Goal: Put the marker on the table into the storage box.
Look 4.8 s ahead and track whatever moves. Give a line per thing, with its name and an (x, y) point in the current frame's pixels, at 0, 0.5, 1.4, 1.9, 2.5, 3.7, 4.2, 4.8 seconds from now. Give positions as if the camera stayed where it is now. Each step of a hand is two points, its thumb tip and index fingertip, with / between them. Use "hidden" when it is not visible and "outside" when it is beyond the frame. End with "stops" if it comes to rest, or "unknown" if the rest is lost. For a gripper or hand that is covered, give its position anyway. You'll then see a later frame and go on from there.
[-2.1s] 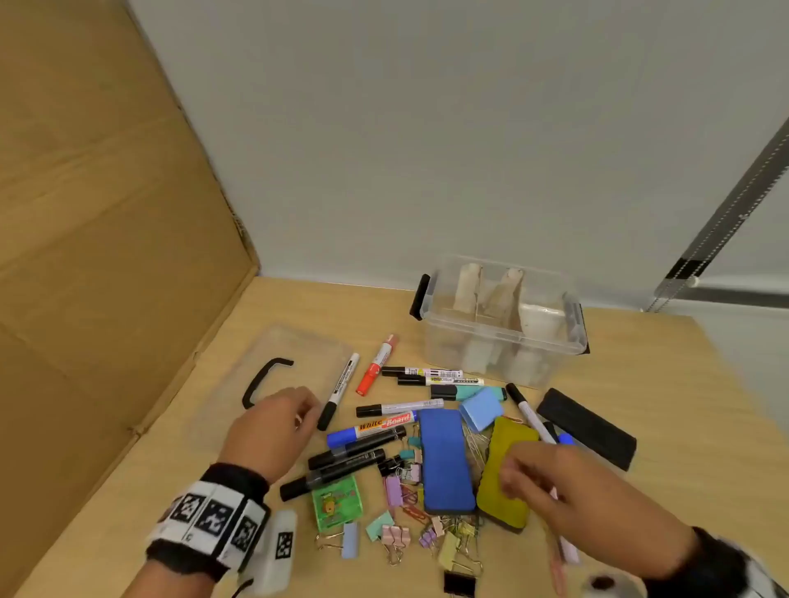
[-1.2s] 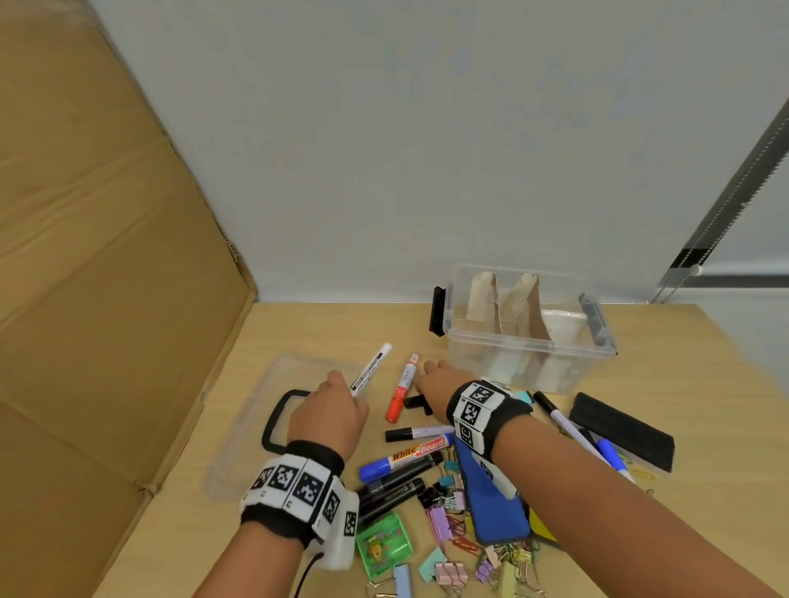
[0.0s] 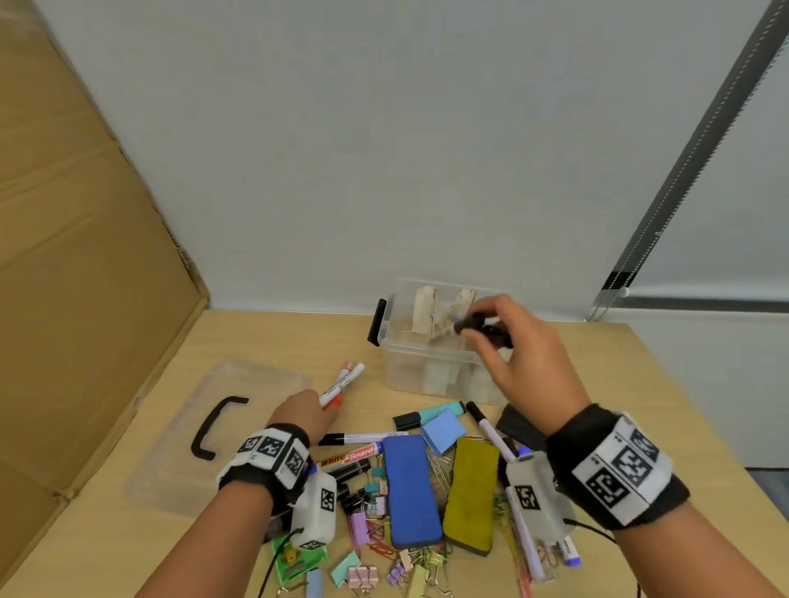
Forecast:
white marker with black cap and print: (340, 386) (328, 391) (428, 342) (458, 304) hidden hidden hidden hidden
red marker: (340, 383) (337, 389) (447, 340) hidden hidden hidden hidden hidden
pair of black-capped labelled markers: (473, 327) (438, 333) (439, 341) (439, 341) (439, 341) (439, 341) (439, 341) hidden
teal highlighter: (429, 414) (429, 414) (429, 414) (429, 414) (429, 414) (405, 409) (362, 391) (355, 389)
pale lavender marker with black cap: (489, 432) (489, 432) (489, 432) (489, 432) (489, 432) (472, 408) (487, 331) (453, 338)
left hand: (341, 400)/(325, 419) (330, 405)/(320, 424) (429, 360)/(420, 375) (446, 309)/(440, 318) (447, 327)/(448, 322) (385, 423)/(377, 419) (348, 415)/(353, 405) (348, 416)/(352, 404)
right hand: (466, 333)/(469, 317) (435, 324)/(444, 323) (510, 348)/(519, 319) (511, 349)/(517, 324) (509, 352)/(518, 328) (468, 410)/(471, 402) (493, 320)/(494, 300) (456, 321)/(456, 340)

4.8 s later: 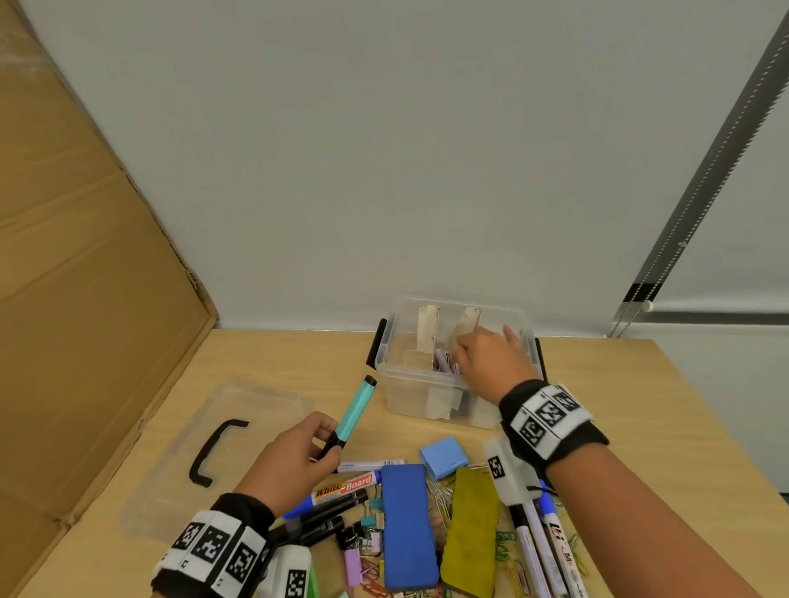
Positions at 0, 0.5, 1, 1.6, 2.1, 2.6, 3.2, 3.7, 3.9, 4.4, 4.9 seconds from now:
teal highlighter: (351, 415) (432, 362) (446, 363) (460, 363) stops
pale lavender marker with black cap: (367, 466) (367, 466) (367, 466) (376, 471) (348, 433) (281, 412) (299, 407) (308, 411) (328, 420) (470, 332) (480, 349)
blue whiteboard marker with red label: (334, 492) (334, 492) (334, 492) (334, 492) (334, 492) (317, 495) (458, 317) (440, 355) stops
left hand: (341, 446)/(345, 433) (432, 385)/(424, 373) (470, 354)/(462, 364) (326, 467)/(340, 449) (322, 452)/(322, 441) (274, 441)/(284, 412) (295, 438)/(304, 407) (301, 447)/(310, 413) (317, 459)/(327, 424) (451, 355)/(443, 343) (459, 348)/(446, 343)
right hand: (456, 344)/(457, 363) (512, 367)/(522, 339) (512, 369)/(520, 346) (512, 370)/(513, 349) (431, 415)/(421, 402) (367, 472)/(363, 459) (479, 293)/(484, 285) (460, 332)/(457, 318) (508, 346)/(505, 325) (521, 371)/(532, 346) (521, 372)/(532, 346)

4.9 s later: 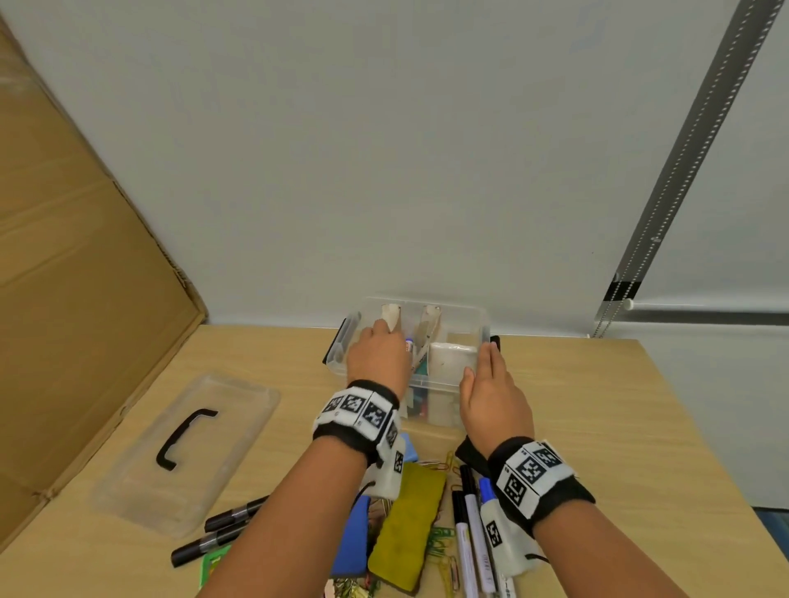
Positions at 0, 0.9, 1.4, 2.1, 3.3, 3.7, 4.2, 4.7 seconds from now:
black marker: (235, 514) (265, 498) (199, 409) (228, 403) (345, 356) hidden hidden hidden
black marker: (207, 544) (207, 544) (222, 536) (379, 322) (379, 353) hidden hidden hidden
white marker with blue cap: (496, 530) (496, 530) (496, 530) (496, 530) (496, 530) (496, 530) (496, 530) (498, 554)
pale lavender marker with black cap: (465, 549) (465, 549) (465, 549) (465, 549) (465, 549) (465, 549) (465, 549) (468, 587)
left hand: (409, 344)/(400, 339) (250, 504)/(252, 492) (214, 428)/(216, 420) (242, 426)/(243, 419) (353, 375)/(356, 358) (411, 344)/(402, 349) (413, 468)/(423, 460) (458, 542)/(477, 531)
right hand: (469, 369)/(486, 342) (406, 386)/(411, 351) (286, 508)/(277, 499) (414, 288)/(416, 280) (455, 368)/(473, 347) (453, 368)/(467, 351) (453, 380)/(471, 346) (473, 498)/(495, 503)

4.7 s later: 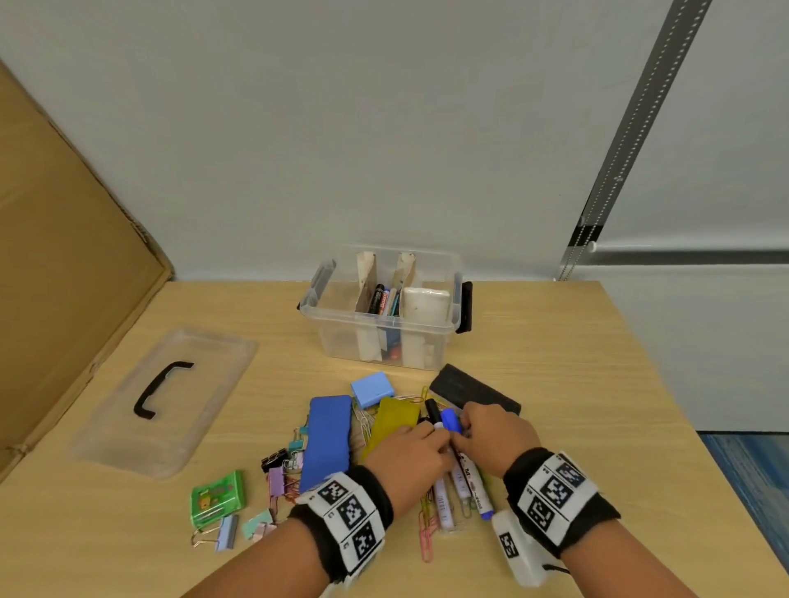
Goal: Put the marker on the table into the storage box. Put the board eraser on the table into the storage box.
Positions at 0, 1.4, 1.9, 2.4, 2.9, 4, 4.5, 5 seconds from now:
white marker with blue cap: (469, 466) (375, 279) (381, 299) stops
pale lavender marker with black cap: (441, 496) (266, 365) (268, 368) (378, 264) (387, 298) hidden hidden hidden
pale lavender marker with black cap: (456, 472) (456, 472) (456, 472) (456, 472) (456, 472) (378, 264) (357, 301) hidden
blue board eraser: (327, 441) (327, 441) (327, 441) (327, 441) (327, 441) (325, 441) (326, 442) (277, 421)
yellow board eraser: (392, 423) (392, 423) (392, 423) (392, 423) (392, 423) (392, 423) (392, 423) (380, 451)
left hand: (433, 460)/(450, 451) (270, 364)/(278, 351) (265, 374)/(267, 347) (376, 293)/(383, 249) (350, 287)/(365, 278) (351, 449)/(339, 414) (353, 459)/(334, 414) (295, 419)/(288, 374)
right hand: (446, 423)/(466, 426) (378, 275)/(375, 267) (433, 294)/(440, 276) (437, 305)/(452, 280) (437, 306)/(452, 282) (387, 269)/(387, 256) (354, 293)/(367, 291) (369, 401)/(400, 376)

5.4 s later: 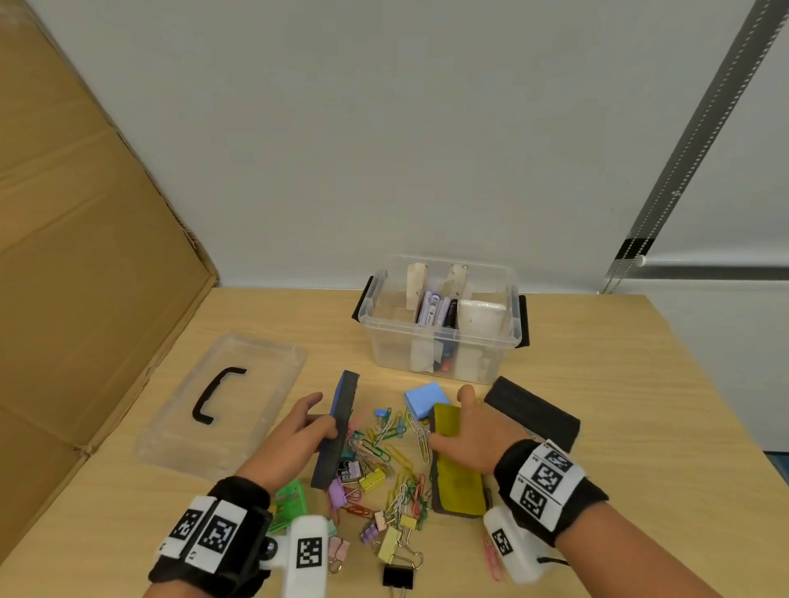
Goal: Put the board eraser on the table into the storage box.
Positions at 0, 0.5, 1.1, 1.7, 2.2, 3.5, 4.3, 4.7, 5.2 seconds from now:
blue board eraser: (335, 429) (320, 410) (337, 395) (379, 384) (400, 398) (378, 402) (351, 406) (331, 401) (341, 415)
yellow board eraser: (457, 462) (465, 420) (443, 423) (430, 452) (433, 443) (462, 422) (387, 405) (366, 402) (370, 415)
left hand: (336, 428)/(329, 392) (316, 407)/(328, 376) (324, 391)/(355, 373) (357, 382)/(384, 369) (374, 394)/(409, 376) (354, 398)/(389, 384) (386, 393)/(389, 364) (356, 387)/(373, 373) (364, 406)/(370, 380)
right hand: (426, 435)/(454, 401) (458, 384)/(438, 375) (419, 383)/(413, 371) (412, 488)/(412, 411) (415, 486)/(410, 401) (450, 406)/(436, 371) (397, 357)/(387, 342) (390, 441)/(380, 425) (444, 440)/(432, 445)

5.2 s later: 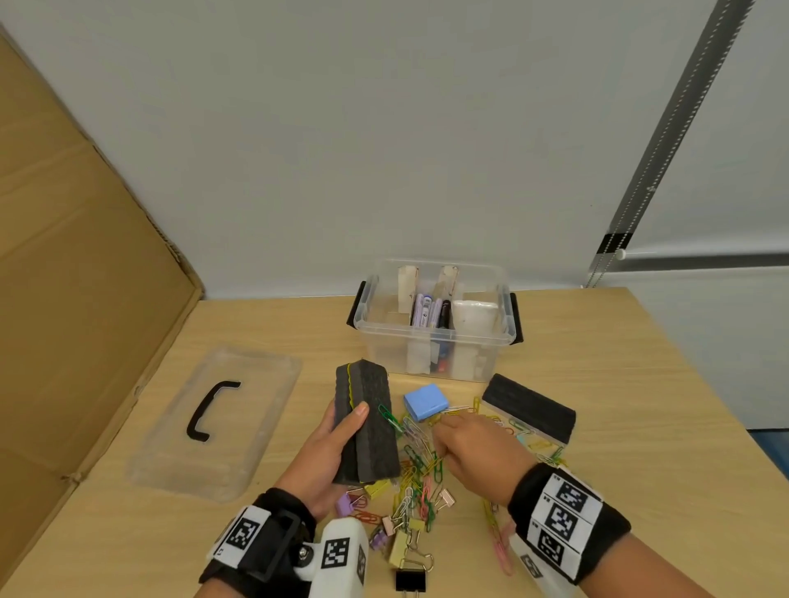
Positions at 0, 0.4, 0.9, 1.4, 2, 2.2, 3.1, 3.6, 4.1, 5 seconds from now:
blue board eraser: (346, 422) (354, 420) (325, 415) (317, 422) (291, 411) (275, 414) (264, 411) (271, 414) (330, 381) (277, 387)
yellow board eraser: (374, 420) (383, 419) (354, 412) (345, 419) (321, 408) (305, 409) (293, 405) (297, 409) (353, 383) (392, 306)
black board eraser with orange and purple label: (529, 409) (529, 409) (530, 397) (524, 406) (487, 328) (431, 280) (353, 303) (328, 301) stops
left hand: (368, 412)/(370, 385) (379, 408)/(382, 384) (346, 398)/(347, 379) (340, 404)/(341, 386) (313, 394)/(319, 382) (297, 392)/(305, 379) (283, 391)/(293, 380) (288, 394)/(295, 383) (352, 378)/(329, 329) (295, 380)/(274, 340)
right hand: (447, 440)/(436, 447) (398, 420)/(394, 408) (498, 410)/(486, 401) (527, 435)/(535, 397) (483, 342)/(488, 318) (446, 288)/(453, 277) (389, 297)/(404, 290) (380, 279)/(386, 268) (334, 331)/(334, 329) (386, 271)/(385, 264)

